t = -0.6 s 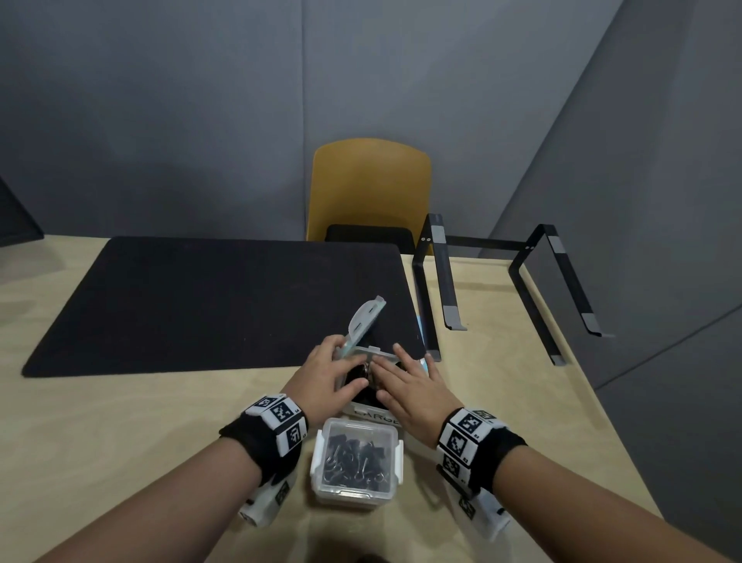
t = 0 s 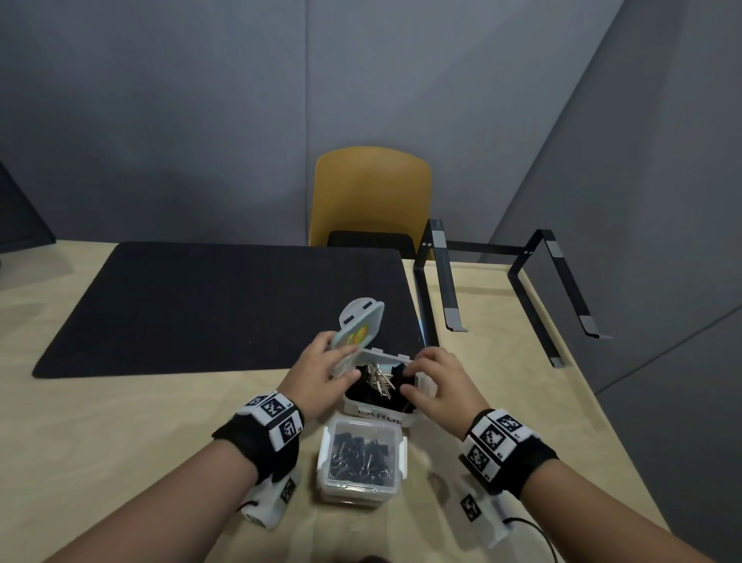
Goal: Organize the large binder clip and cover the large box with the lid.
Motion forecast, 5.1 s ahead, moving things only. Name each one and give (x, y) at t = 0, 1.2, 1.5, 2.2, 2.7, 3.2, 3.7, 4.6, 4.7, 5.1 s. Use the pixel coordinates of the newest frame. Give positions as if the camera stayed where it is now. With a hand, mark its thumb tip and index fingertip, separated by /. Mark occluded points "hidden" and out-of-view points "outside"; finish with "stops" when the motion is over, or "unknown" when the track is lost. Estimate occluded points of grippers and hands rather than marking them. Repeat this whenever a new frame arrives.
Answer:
blue-rimmed clear lid with yellow-green sticker: (358, 330) (364, 330) (364, 331) (353, 316) (388, 361) (388, 378) (389, 381) (387, 380) (386, 380) (381, 377)
left hand: (359, 373)/(360, 348) (367, 370)/(367, 358) (365, 367)/(366, 364) (335, 327)/(354, 319) (355, 352)/(368, 343) (363, 359)/(358, 341) (363, 363)/(365, 382) (359, 362)/(359, 368) (361, 364)/(356, 358) (360, 363)/(343, 362)
right hand: (402, 386)/(403, 372) (400, 397)/(394, 371) (406, 389)/(393, 377) (416, 363)/(414, 336) (421, 351)/(429, 324) (420, 384)/(422, 352) (418, 391)/(446, 401) (415, 390)/(424, 380) (414, 388)/(413, 345) (368, 413)/(395, 342)

